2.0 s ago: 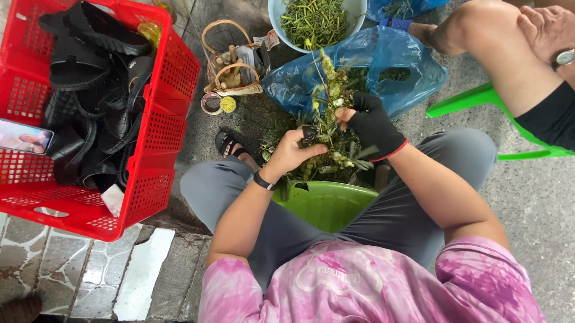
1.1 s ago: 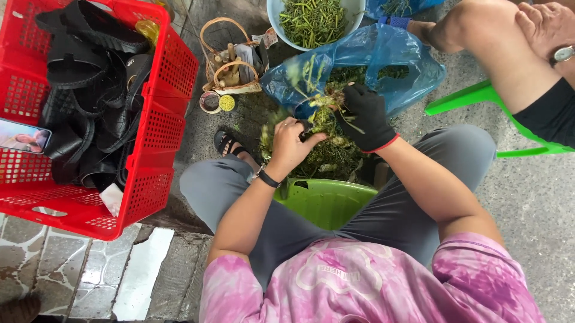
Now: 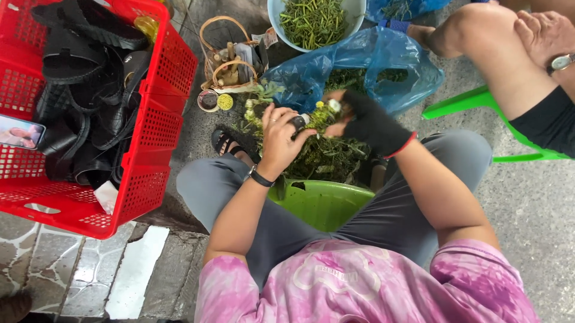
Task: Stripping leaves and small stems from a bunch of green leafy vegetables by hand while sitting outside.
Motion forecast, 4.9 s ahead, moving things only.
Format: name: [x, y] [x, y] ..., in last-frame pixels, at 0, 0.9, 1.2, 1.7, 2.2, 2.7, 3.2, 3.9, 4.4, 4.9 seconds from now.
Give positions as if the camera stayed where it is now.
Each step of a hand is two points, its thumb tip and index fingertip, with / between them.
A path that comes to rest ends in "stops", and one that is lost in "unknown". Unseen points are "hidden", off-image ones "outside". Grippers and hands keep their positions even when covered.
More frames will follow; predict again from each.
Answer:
leafy green vegetable stalk: [318, 120] [320, 134] [317, 118] [316, 126] [319, 124] [313, 129] hidden hidden hidden hidden
left hand: [318, 132]/[306, 123] [321, 146]/[306, 142] [317, 128]/[302, 124] [320, 136]/[307, 133] [322, 135]/[309, 132] [314, 136]/[304, 130] [309, 158]/[300, 146] [302, 148]/[293, 130] [297, 143]/[282, 136] [315, 164]/[307, 145]
right hand: [323, 129]/[327, 94] [427, 55]/[424, 69] [362, 134]/[348, 108] [327, 115]/[321, 114] [325, 115]/[330, 110] [339, 109]/[341, 86] [345, 137]/[342, 127] [351, 40]/[358, 9] [331, 158]/[327, 149] [342, 99]/[338, 85]

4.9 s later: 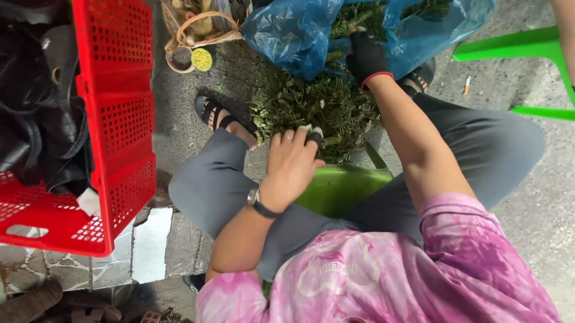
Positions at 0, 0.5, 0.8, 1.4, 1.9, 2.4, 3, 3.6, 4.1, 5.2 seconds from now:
leafy green vegetable stalk: hidden hidden hidden [369, 13] [398, 13] [322, 103] [297, 102] [339, 99] hidden hidden
left hand: [321, 163]/[311, 140] [323, 171]/[321, 134] [329, 173]/[319, 160] [327, 171]/[318, 153] [329, 145]/[310, 142] [330, 133]/[324, 132] [313, 121]/[293, 133] [320, 153]/[310, 137] [325, 168]/[329, 131] [328, 139]/[314, 133]
right hand: [352, 51]/[347, 31] [336, 47]/[333, 46] [316, 37]/[320, 34] [371, 13]/[376, 4] [407, 7]/[417, 12] [355, 123]/[361, 102] [345, 110]/[346, 89] unknown

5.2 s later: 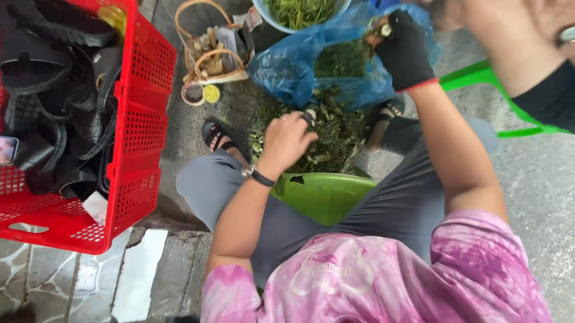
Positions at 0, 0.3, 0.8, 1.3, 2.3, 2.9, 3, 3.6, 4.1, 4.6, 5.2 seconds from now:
thick leafy green vegetable stalk: [363, 47] [345, 77] [310, 94] [314, 93] [285, 89] [289, 85] [288, 83] [284, 89] [287, 88] [292, 84] [287, 68]
left hand: [318, 135]/[306, 131] [307, 113]/[304, 97] [311, 111]/[301, 93] [317, 115]/[305, 91] [295, 101]/[287, 100] [297, 101]/[289, 97] [300, 101]/[288, 101] [296, 103]/[280, 108] [295, 103]/[281, 107] [293, 103]/[266, 114] [290, 104]/[272, 115]
right hand: [372, 37]/[381, 28] [361, 54]/[367, 33] [316, 94]/[318, 78] [324, 85]/[326, 74] [310, 108]/[310, 104] [312, 103]/[309, 100] [311, 102]/[315, 102] [351, 15]/[356, 22] [355, 69]/[346, 64] [305, 99]/[312, 98] [323, 84]/[326, 77]

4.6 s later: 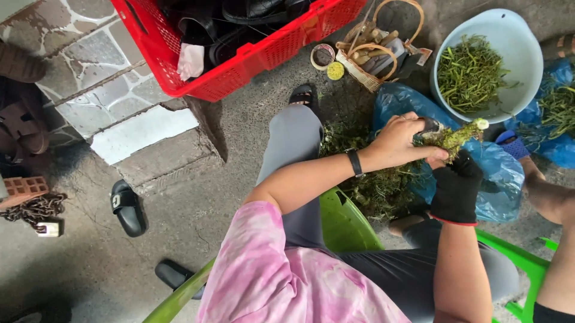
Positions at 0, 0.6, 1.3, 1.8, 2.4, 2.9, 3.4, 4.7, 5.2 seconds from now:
thick leafy green vegetable stalk: [447, 139] [468, 128] [415, 184] [417, 192] [409, 190] [414, 174] [420, 173] [410, 142] [431, 159]
left hand: [444, 155]/[408, 138] [442, 154]/[414, 144] [404, 186]/[399, 173] [404, 191]/[395, 178] [397, 192]/[393, 181] [402, 179]/[394, 171] [399, 173]/[390, 166] [396, 144]/[381, 139] [410, 166]/[400, 154]
right hand: [431, 156]/[438, 161] [476, 165]/[481, 163] [420, 190]/[423, 188] [434, 204]/[437, 201] [405, 206]/[413, 195] [420, 177]/[427, 176] [469, 175]/[480, 187] [515, 204]/[510, 208] [454, 177]/[455, 173]

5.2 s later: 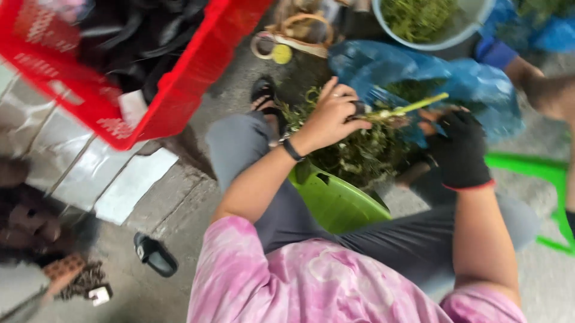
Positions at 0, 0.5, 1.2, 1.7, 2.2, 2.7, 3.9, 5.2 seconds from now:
thick leafy green vegetable stalk: [391, 112] [398, 124] [389, 129] [387, 118] [386, 115] [388, 119] [375, 105] [394, 118]
left hand: [372, 128]/[359, 119] [382, 134]/[363, 126] [380, 132]/[366, 126] [379, 123]/[368, 115] [376, 122]/[362, 117] [379, 126]/[367, 118] [377, 117]/[363, 105] [374, 107]/[356, 66]
right hand: [421, 122]/[421, 117] [403, 125]/[414, 130] [411, 136]/[415, 126] [443, 123]/[446, 117] [450, 114]/[457, 114] [414, 122]/[418, 101] [419, 124]/[415, 118] [427, 114]/[429, 118]

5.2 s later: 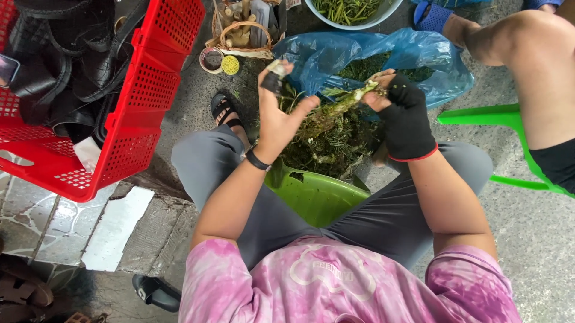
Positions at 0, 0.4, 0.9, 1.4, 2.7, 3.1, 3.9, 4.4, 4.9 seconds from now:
thick leafy green vegetable stalk: [340, 106] [356, 96] [349, 115] [349, 121] [341, 117] [327, 106] [326, 105] [327, 102] [333, 109]
left hand: [316, 101]/[291, 66] [335, 122]/[329, 101] [354, 131]/[332, 124] [343, 132]/[330, 123] [332, 129]/[319, 120] [316, 117]/[308, 110] [328, 113]/[315, 108] [331, 115]/[317, 108] [337, 120]/[324, 109]
right hand: [367, 95]/[371, 98] [388, 79]/[390, 84] [353, 129]/[344, 124] [371, 128]/[380, 128] [375, 119]/[376, 110] [394, 104]/[396, 98] [348, 102]/[348, 97] [395, 53]/[406, 40] [347, 104]/[338, 99]

